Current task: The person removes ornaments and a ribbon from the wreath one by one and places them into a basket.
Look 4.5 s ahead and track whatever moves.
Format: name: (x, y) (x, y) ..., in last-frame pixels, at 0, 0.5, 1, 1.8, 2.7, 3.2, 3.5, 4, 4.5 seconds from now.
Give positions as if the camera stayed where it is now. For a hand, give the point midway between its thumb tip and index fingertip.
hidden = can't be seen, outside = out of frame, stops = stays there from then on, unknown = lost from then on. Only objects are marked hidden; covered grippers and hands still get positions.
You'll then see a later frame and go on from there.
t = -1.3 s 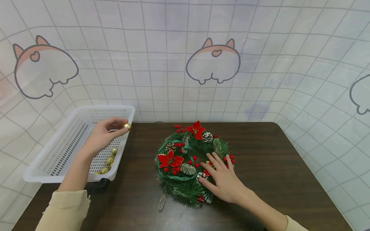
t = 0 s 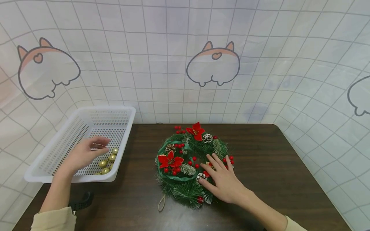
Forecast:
green satin ribbon: (158, 161) (158, 161) (158, 161) (158, 161) (158, 161) (158, 161) (154, 159) (150, 153) (145, 151)
left hand: (113, 144) (123, 146) (135, 149) (153, 158) (160, 163) (157, 160) (154, 156) (149, 150) (144, 145)

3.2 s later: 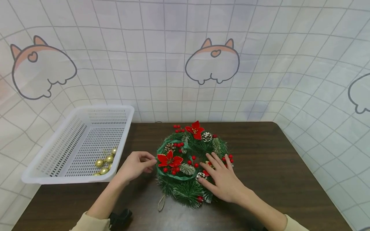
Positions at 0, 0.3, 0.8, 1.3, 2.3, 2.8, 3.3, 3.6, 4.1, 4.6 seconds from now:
green satin ribbon: (157, 160) (153, 159) (149, 153) (144, 151) (130, 141) (119, 137) (109, 134) (103, 133) (95, 134) (85, 128)
left hand: (156, 159) (153, 155) (148, 149) (143, 145) (127, 135) (116, 131) (105, 126) (100, 124) (90, 121) (74, 112)

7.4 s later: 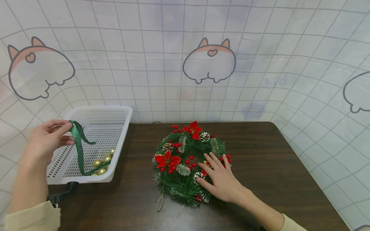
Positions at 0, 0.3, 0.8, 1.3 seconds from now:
green satin ribbon: (79, 143) (86, 147) (95, 154) (102, 155)
left hand: (78, 124) (86, 131) (93, 140) (99, 148)

